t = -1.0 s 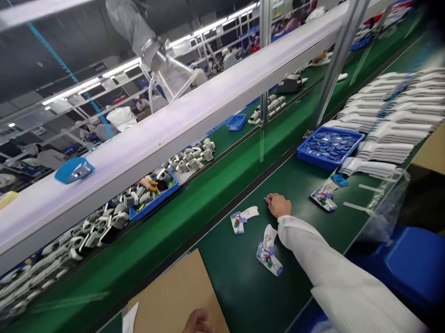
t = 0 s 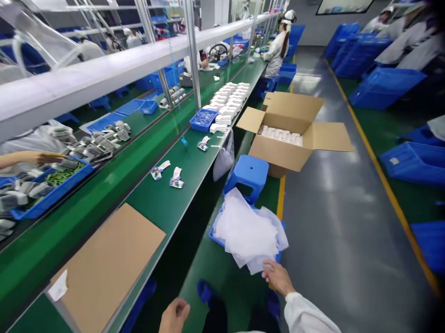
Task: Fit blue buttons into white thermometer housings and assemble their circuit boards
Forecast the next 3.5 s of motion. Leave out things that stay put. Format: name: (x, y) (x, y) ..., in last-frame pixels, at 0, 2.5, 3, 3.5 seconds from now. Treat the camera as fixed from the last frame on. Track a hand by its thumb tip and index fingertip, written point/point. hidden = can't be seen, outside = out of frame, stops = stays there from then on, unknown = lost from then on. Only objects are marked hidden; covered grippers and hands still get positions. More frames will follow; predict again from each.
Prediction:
left hand: (189, 307)/(187, 315) (280, 229)/(278, 230) (262, 230)/(256, 228) (251, 221)/(247, 221)

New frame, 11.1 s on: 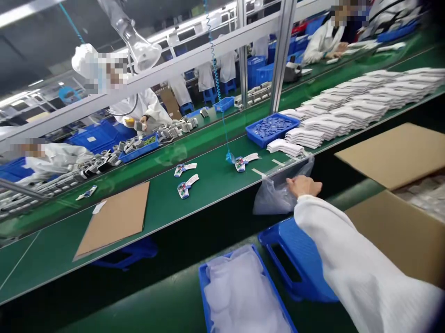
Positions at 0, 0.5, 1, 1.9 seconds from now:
blue anti-static strap with coiled cord: (229, 157) (228, 151) (214, 154) (182, 161)

